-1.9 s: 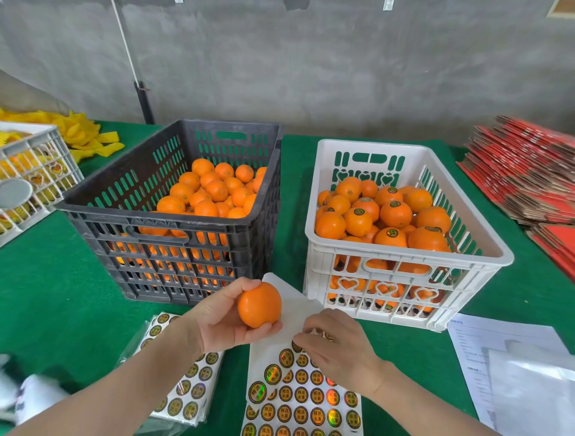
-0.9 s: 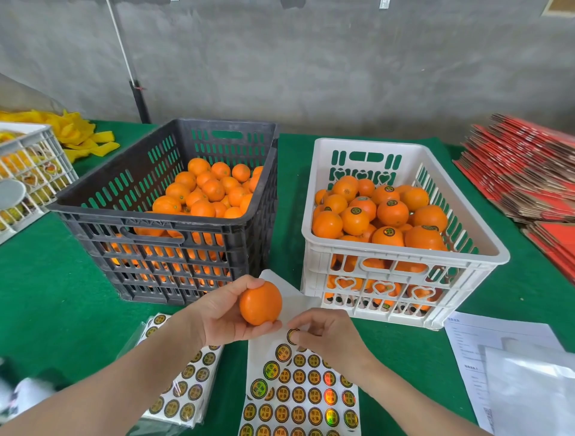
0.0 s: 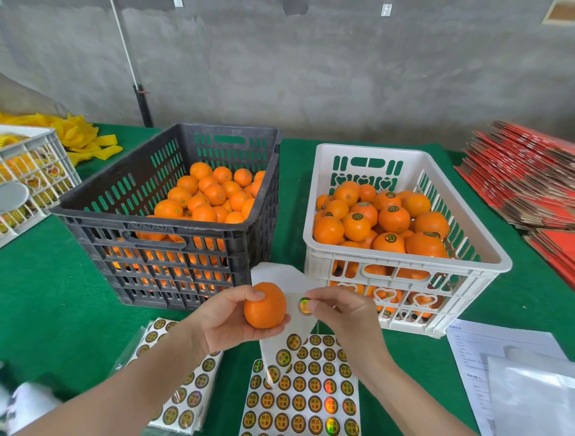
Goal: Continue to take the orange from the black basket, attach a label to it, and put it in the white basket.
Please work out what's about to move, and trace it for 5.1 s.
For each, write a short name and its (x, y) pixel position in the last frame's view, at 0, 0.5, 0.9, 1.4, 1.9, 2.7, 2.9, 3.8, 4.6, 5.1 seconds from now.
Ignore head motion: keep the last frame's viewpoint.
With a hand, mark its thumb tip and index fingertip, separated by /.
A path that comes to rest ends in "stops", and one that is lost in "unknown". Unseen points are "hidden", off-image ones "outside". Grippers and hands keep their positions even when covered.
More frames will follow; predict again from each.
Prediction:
orange: (265, 306) (268, 304) (267, 303) (354, 170) (360, 181) (365, 192) stops
orange: hidden hidden hidden hidden hidden hidden hidden hidden (229, 200) (237, 179)
nearly empty white sticker sheet: (286, 319) (286, 300) (285, 288) (290, 260) (300, 227) (332, 236) (316, 246) (300, 280) (304, 316) (304, 316)
round gold sticker: (305, 307) (280, 303) (276, 310) (366, 172) (367, 179) (369, 185) stops
round gold sticker: (294, 342) (301, 334) (298, 316) (295, 294) (307, 255) (350, 272) (332, 281) (301, 319) (246, 205) (241, 159)
round gold sticker: (284, 358) (292, 349) (286, 345) (281, 306) (295, 268) (331, 284) (314, 291) (284, 328) hidden hidden
round gold sticker: (273, 374) (283, 365) (276, 358) (268, 317) (284, 280) (313, 295) (297, 300) (267, 334) hidden hidden
left hand: (271, 309)/(281, 293) (275, 311)/(288, 291) (268, 312)/(291, 289) (270, 222)/(292, 244) (271, 187)/(300, 213) (348, 257)/(354, 252) (323, 268)/(328, 256) (290, 301)/(293, 301) (252, 255)/(253, 260) unknown
right hand: (304, 304)/(301, 296) (280, 298)/(282, 288) (277, 306)/(289, 275) (332, 181)/(362, 149) (357, 194)/(368, 176) (355, 238)/(360, 220) (357, 249)/(358, 237) (304, 309)/(304, 314) (253, 216)/(247, 204) (250, 179)/(235, 156)

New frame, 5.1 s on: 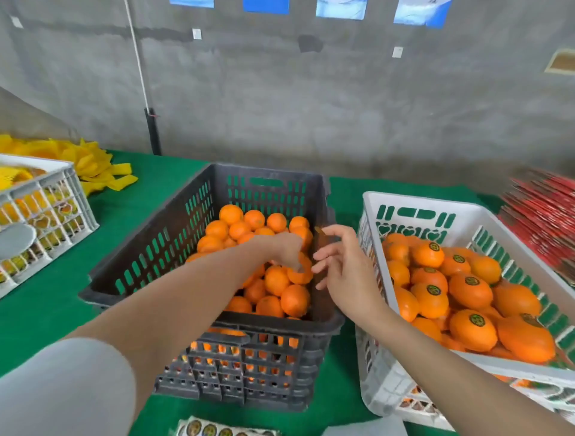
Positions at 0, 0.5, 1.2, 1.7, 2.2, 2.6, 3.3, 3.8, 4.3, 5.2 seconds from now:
orange: (315, 257) (303, 229) (381, 255) (401, 285) (439, 299) (459, 238) hidden hidden hidden hidden
orange: hidden hidden hidden hidden hidden hidden (264, 283) (281, 253) (298, 226) outside
nearly empty white sticker sheet: (368, 429) (368, 429) (368, 429) (368, 429) (368, 429) (368, 429) (368, 429) (368, 429) (368, 429) outside
round gold sticker: (320, 231) (333, 235) (415, 286) (446, 304) (441, 300) hidden hidden hidden hidden hidden
right hand: (328, 254)/(317, 231) (333, 253)/(333, 235) (411, 282)/(430, 294) (445, 296)/(450, 299) (438, 324)/(435, 269) (457, 245)/(456, 224) (328, 262)/(315, 241) (315, 278)/(300, 263) (395, 388)/(383, 377) (379, 413)/(371, 394)

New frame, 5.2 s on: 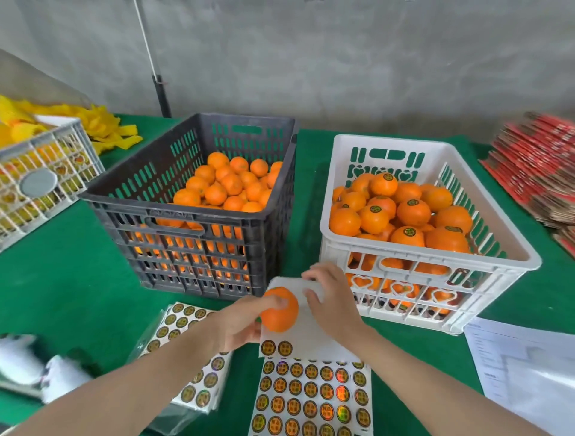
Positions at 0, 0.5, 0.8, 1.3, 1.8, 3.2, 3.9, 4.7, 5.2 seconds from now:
orange: (279, 309) (284, 308) (281, 307) (280, 304) (287, 308) (353, 163) hidden hidden (349, 174)
nearly empty white sticker sheet: (307, 325) (302, 319) (303, 323) (303, 319) (314, 341) (346, 248) (339, 181) (333, 183) (330, 287)
round gold sticker: (285, 348) (297, 340) (295, 338) (298, 324) (296, 307) (355, 162) hidden hidden hidden
round gold sticker: (268, 347) (281, 343) (281, 343) (277, 335) (277, 334) (285, 220) (310, 193) (332, 215) (332, 198)
left hand: (292, 310)/(291, 309) (297, 304)/(298, 304) (292, 298)/(290, 301) (293, 304)/(290, 303) (293, 304)/(306, 308) (308, 211)/(316, 204) (322, 170)/(310, 172) (326, 180)/(308, 192) (308, 277)/(310, 244)
right hand: (306, 288)/(302, 276) (290, 337)/(290, 334) (295, 337)/(294, 339) (301, 322)/(297, 329) (295, 297)/(294, 303) (350, 165)/(360, 147) (327, 164)/(323, 168) (330, 213)/(337, 212) (336, 202)/(338, 198)

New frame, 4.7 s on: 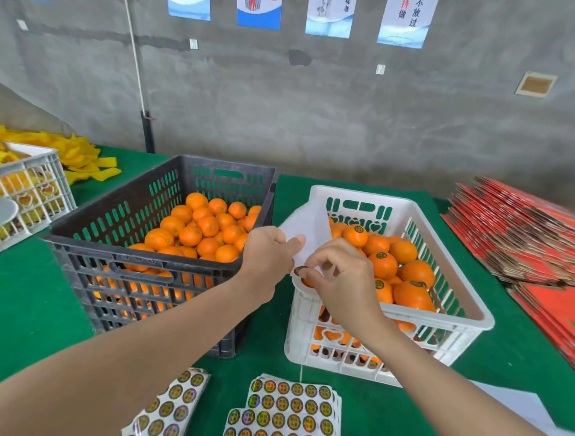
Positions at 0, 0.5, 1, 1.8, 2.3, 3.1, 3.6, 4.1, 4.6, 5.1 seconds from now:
orange: hidden hidden hidden hidden (211, 218) (259, 214) (280, 241) (370, 209) (363, 221) hidden
nearly empty white sticker sheet: (307, 234) (301, 341) (279, 386) stops
round gold sticker: (303, 271) (302, 257) hidden hidden (226, 212) (268, 216) (286, 244) (375, 204) hidden hidden
left hand: (299, 235)/(280, 248) (276, 336)/(280, 299) (241, 382)/(244, 345) (172, 249)/(192, 240) (210, 226)/(227, 212) (265, 205)/(275, 207) (279, 233)/(295, 234) (331, 247)/(336, 246) (315, 261)/(331, 253) (308, 256)/(324, 252)
right hand: (301, 268)/(308, 269) (307, 260)/(308, 258) (262, 290)/(251, 271) (217, 231)/(198, 218) (229, 213)/(225, 213) (272, 212)/(269, 214) (282, 230)/(287, 208) (359, 219)/(377, 194) (363, 227)/(369, 211) (361, 213)/(362, 202)

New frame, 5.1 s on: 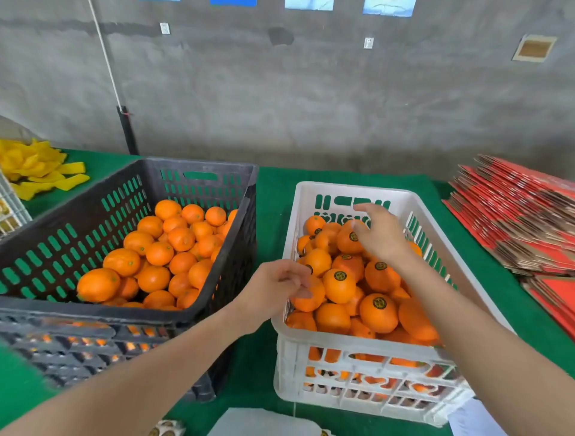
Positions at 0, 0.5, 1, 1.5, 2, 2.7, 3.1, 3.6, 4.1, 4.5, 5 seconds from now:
nearly empty white sticker sheet: (265, 424) outside outside outside outside outside outside outside outside outside hidden
full sheet of round stickers: hidden outside outside outside outside outside outside outside outside (301, 419) (301, 419)
round gold sticker: hidden hidden hidden hidden hidden hidden hidden outside (238, 400) (226, 356) (165, 221)
left hand: (291, 282)/(310, 277) (239, 389)/(251, 373) outside/(267, 409) outside outside outside (259, 426)/outside (257, 427)/outside (249, 435)/outside (233, 377)/(236, 382) unknown
right hand: (354, 219)/(355, 205) outside/(276, 395) outside/(304, 406) outside outside (283, 430)/(281, 415) (247, 428)/(252, 412) (255, 430)/(255, 432) outside (232, 363)/(230, 364) (186, 237)/(162, 223)

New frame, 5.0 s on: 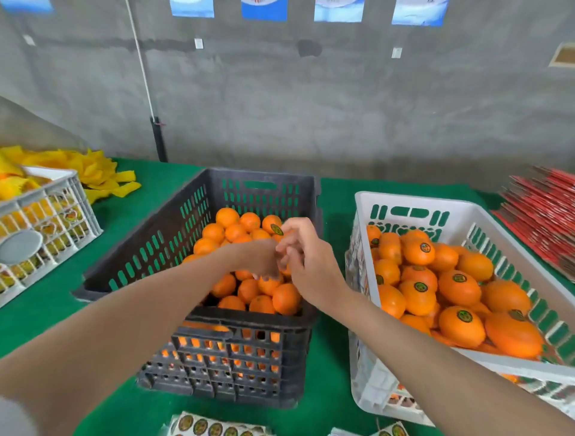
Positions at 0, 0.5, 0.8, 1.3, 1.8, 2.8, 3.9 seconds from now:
orange: (287, 298) (284, 286) (276, 238) (295, 245) (316, 254) hidden (442, 238)
round gold sticker: (278, 230) (293, 222) (311, 228) (318, 255) (344, 270) hidden hidden
right hand: (294, 245)/(278, 232) (303, 243)/(292, 224) (310, 234)/(313, 231) (318, 254)/(320, 262) (344, 262)/(375, 234) (444, 232)/(467, 203) (291, 273)/(276, 262)

